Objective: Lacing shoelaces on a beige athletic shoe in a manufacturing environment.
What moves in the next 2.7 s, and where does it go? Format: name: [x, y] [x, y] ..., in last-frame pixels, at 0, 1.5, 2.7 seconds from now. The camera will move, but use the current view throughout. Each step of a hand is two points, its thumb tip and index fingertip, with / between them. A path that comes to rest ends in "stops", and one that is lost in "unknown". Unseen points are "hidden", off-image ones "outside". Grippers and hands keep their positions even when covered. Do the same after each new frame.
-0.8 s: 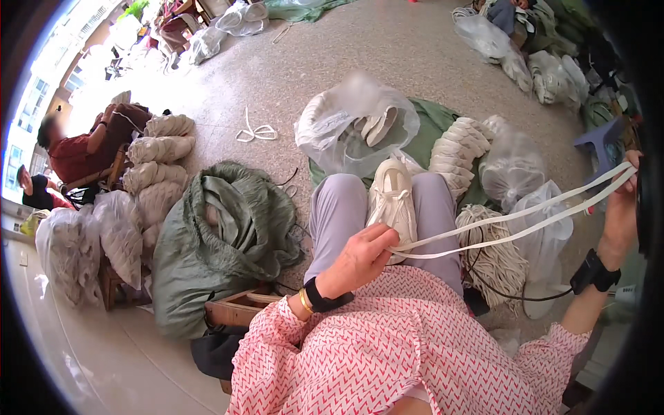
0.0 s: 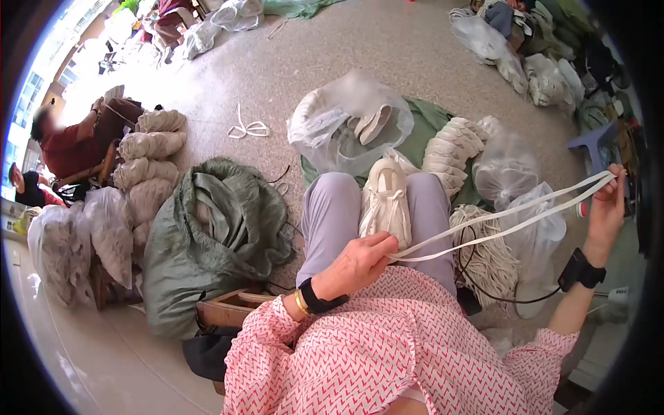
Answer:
white flat shoelace: [510, 212] [525, 221] [503, 247]
left hand: [384, 257]/[393, 249] [391, 248]/[392, 242] [382, 244]/[379, 235]

